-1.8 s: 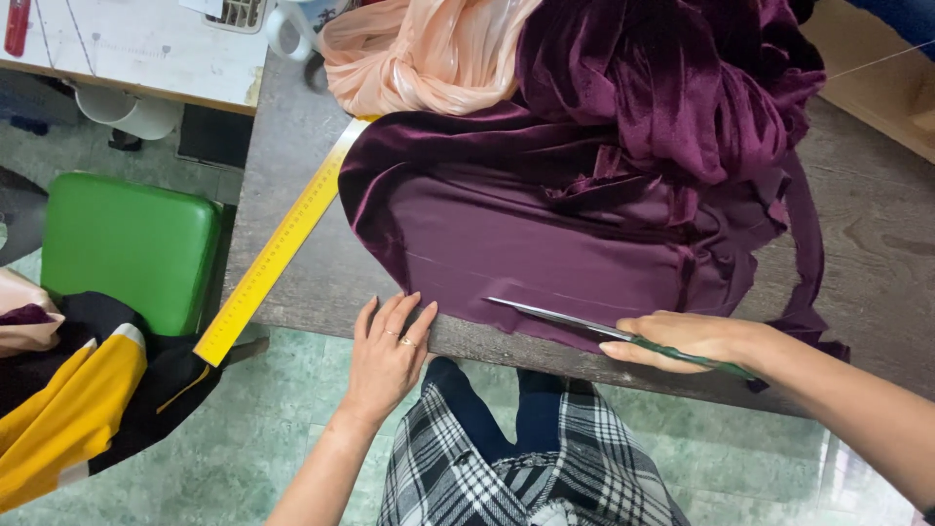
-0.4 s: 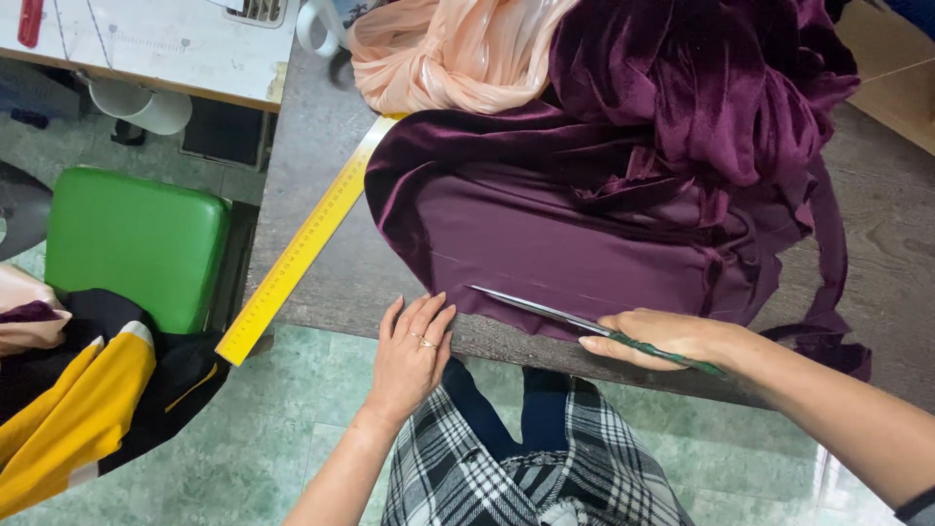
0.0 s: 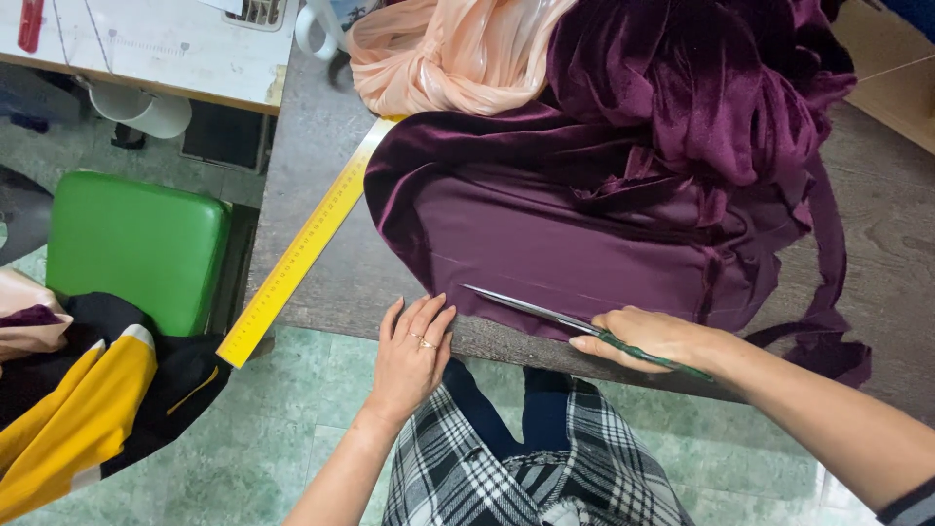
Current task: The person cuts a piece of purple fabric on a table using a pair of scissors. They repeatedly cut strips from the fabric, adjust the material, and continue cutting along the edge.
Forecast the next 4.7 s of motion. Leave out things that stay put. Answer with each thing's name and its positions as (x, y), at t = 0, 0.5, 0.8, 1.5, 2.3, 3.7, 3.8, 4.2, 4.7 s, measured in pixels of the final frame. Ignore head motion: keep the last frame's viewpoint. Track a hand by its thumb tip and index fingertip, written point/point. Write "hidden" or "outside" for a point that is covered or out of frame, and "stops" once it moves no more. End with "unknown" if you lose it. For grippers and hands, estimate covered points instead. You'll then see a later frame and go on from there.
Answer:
green-handled scissors: (592, 330) (603, 320) (669, 310) (782, 309) (710, 304) (654, 344) (684, 361) (700, 304) (685, 281)
purple velvet fabric: (614, 175) (628, 179) (669, 175) (724, 168) (665, 171) (662, 154) (655, 155) (669, 181) (657, 165)
left hand: (450, 333)/(455, 307) (501, 317)/(498, 313) (575, 259)/(573, 250) (526, 117)/(527, 121) (506, 242)/(507, 243) (434, 289)/(433, 274) (414, 317)/(420, 306) (500, 275)/(501, 259) (473, 226)/(484, 180)
right hand: (577, 340)/(613, 355) (597, 348)/(613, 338) (656, 335)/(675, 338) (761, 325)/(776, 334) (710, 323)/(722, 321) (676, 382)/(679, 351) (725, 392)/(725, 368) (713, 323)/(701, 298) (687, 306)/(705, 290)

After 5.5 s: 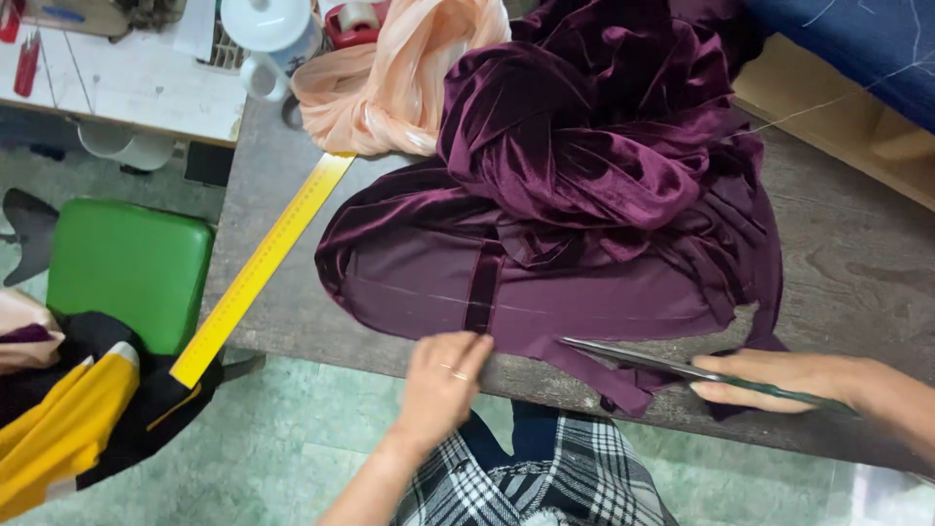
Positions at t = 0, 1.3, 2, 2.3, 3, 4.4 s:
green-handled scissors: (694, 373) (637, 358) (635, 357) (600, 352) (605, 357) (530, 348)
purple velvet fabric: (570, 212) (565, 219) (561, 217) (555, 211) (550, 213) (540, 207)
left hand: (463, 374)/(483, 338) (470, 379)/(480, 349) (467, 380)/(479, 348) (466, 379)/(480, 350) (434, 372)/(446, 341) (378, 356)/(385, 330)
right hand: (697, 392)/(697, 390) (630, 377)/(659, 379) (623, 377)/(654, 378) (590, 365)/(618, 371) (591, 367)/(626, 378) (515, 363)/(552, 372)

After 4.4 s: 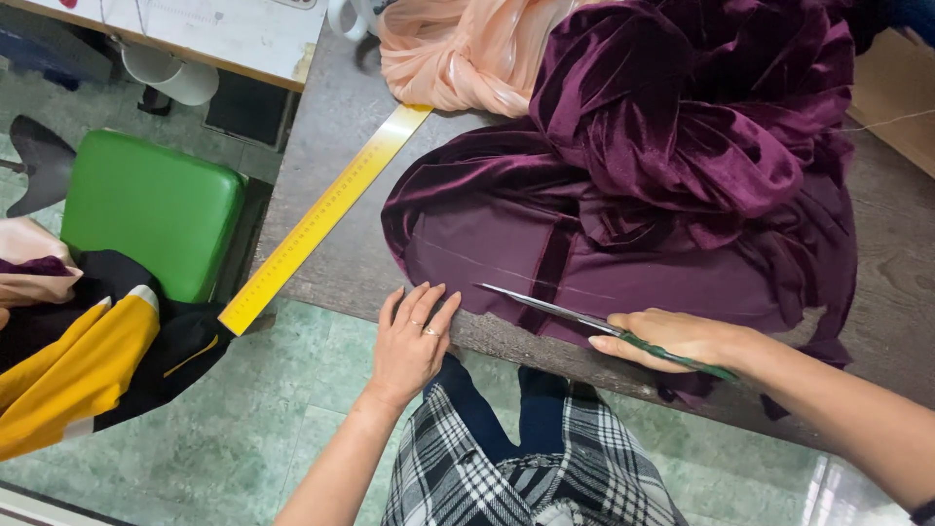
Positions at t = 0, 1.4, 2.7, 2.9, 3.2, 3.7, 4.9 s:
green-handled scissors: (609, 329) (581, 325) (533, 313) (537, 315) stops
purple velvet fabric: (643, 183) (636, 180) (626, 179) stops
left hand: (446, 323)/(459, 296) (396, 236)/(375, 243) (385, 248)/(369, 255) (384, 248)/(369, 255) (385, 250)/(369, 255) (382, 250)/(367, 247) (392, 286)/(386, 248)
right hand: (595, 343)/(628, 356) (565, 337)/(598, 353) (514, 321)/(550, 338) (519, 323)/(557, 341) (515, 332)/(551, 348) (526, 329)/(561, 350) (523, 328)/(559, 345)

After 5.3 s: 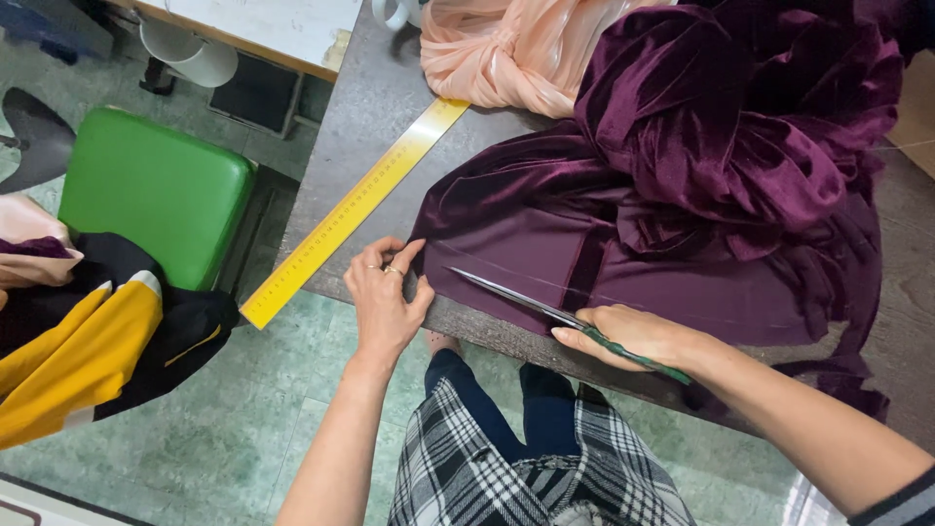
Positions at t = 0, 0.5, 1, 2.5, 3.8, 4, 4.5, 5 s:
green-handled scissors: (576, 321) (617, 334) (725, 332) outside (917, 385) (914, 383) (924, 380) outside
purple velvet fabric: (672, 190) (688, 200) (782, 189) (780, 172) (742, 190) (744, 189) (732, 193) (780, 166)
loose white thread: (906, 145) (906, 145) (906, 145) (831, 104) outside outside outside outside
left hand: (425, 286)/(421, 246) (454, 303)/(451, 286) (711, 341)/(699, 336) (787, 220)/(864, 194) outside outside outside (752, 185)/(772, 164)
right hand: (558, 331)/(595, 350) (608, 358)/(629, 356) (682, 361)/(716, 365) outside (883, 394)/(903, 396) (882, 395)/(902, 397) (889, 393)/(909, 395) (918, 386)/outside

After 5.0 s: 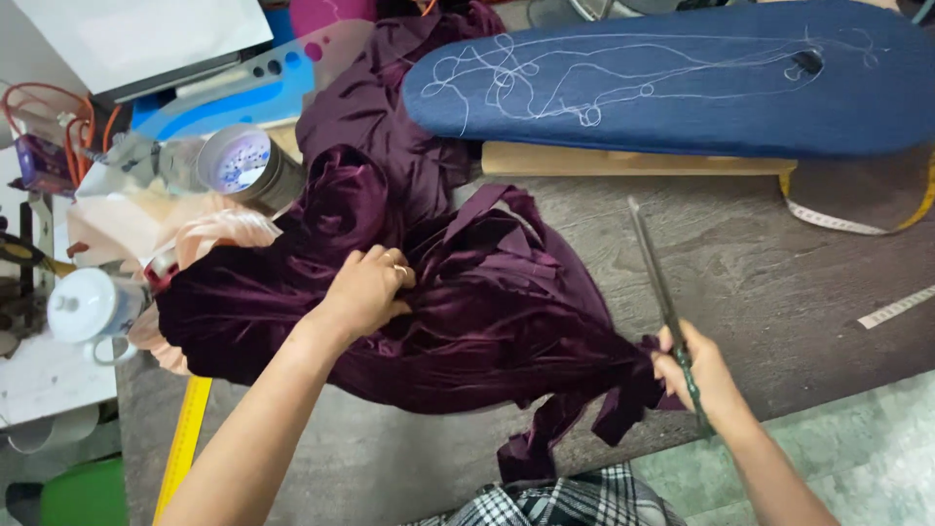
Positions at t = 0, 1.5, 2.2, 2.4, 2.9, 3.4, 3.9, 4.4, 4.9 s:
green-handled scissors: (671, 321) (559, 448) (513, 401) (510, 360) (589, 438) (501, 384) (547, 475) (607, 392) (582, 393)
purple velvet fabric: (409, 285) (387, 317) (391, 318) (387, 327) (394, 335) (393, 319) (381, 324) (375, 337) (369, 345)
left hand: (403, 308)/(407, 284) (341, 485)/(330, 473) (330, 484)/(321, 477) (319, 502)/(313, 507) (348, 511)/(338, 512) (300, 426)/(294, 396) (244, 493)/(239, 462) (429, 493)/(421, 457) (436, 515)/(435, 484)
right hand: (653, 356)/(661, 349) (562, 478)/(582, 468) (513, 426)/(527, 415) (512, 383)/(525, 372) (591, 461)/(598, 456) (505, 410)/(512, 393) (552, 498)/(529, 470) (608, 415)/(631, 400) (583, 418)/(603, 404)

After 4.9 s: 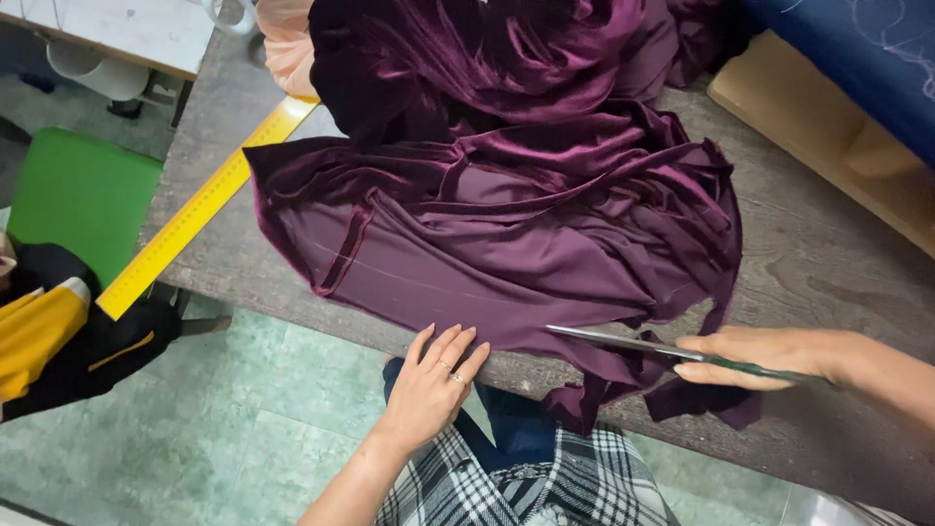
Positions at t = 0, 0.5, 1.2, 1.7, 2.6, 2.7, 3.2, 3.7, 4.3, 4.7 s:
green-handled scissors: (687, 354) (656, 343) (652, 346) (620, 346) (598, 351) (600, 351) (570, 348) (565, 348) (526, 342) (526, 340)
purple velvet fabric: (504, 175) (503, 183) (503, 181) (498, 181) (493, 183) (491, 184) (492, 179) (490, 177) (482, 177) (480, 175)
left hand: (466, 373)/(487, 345) (462, 374)/(486, 347) (460, 375)/(485, 348) (458, 377)/(483, 348) (424, 360)/(433, 333) (414, 359)/(422, 332) (408, 360)/(417, 332) (403, 362)/(412, 330) (348, 327)/(353, 302) (346, 326)/(352, 300)
right hand: (681, 376)/(696, 376) (651, 366)/(672, 367) (642, 368)/(674, 365) (612, 369)/(640, 368) (584, 368)/(619, 368) (584, 364)/(618, 368) (556, 360)/(591, 369) (549, 359)/(584, 369) (505, 352)/(542, 363) (506, 352)/(544, 365)

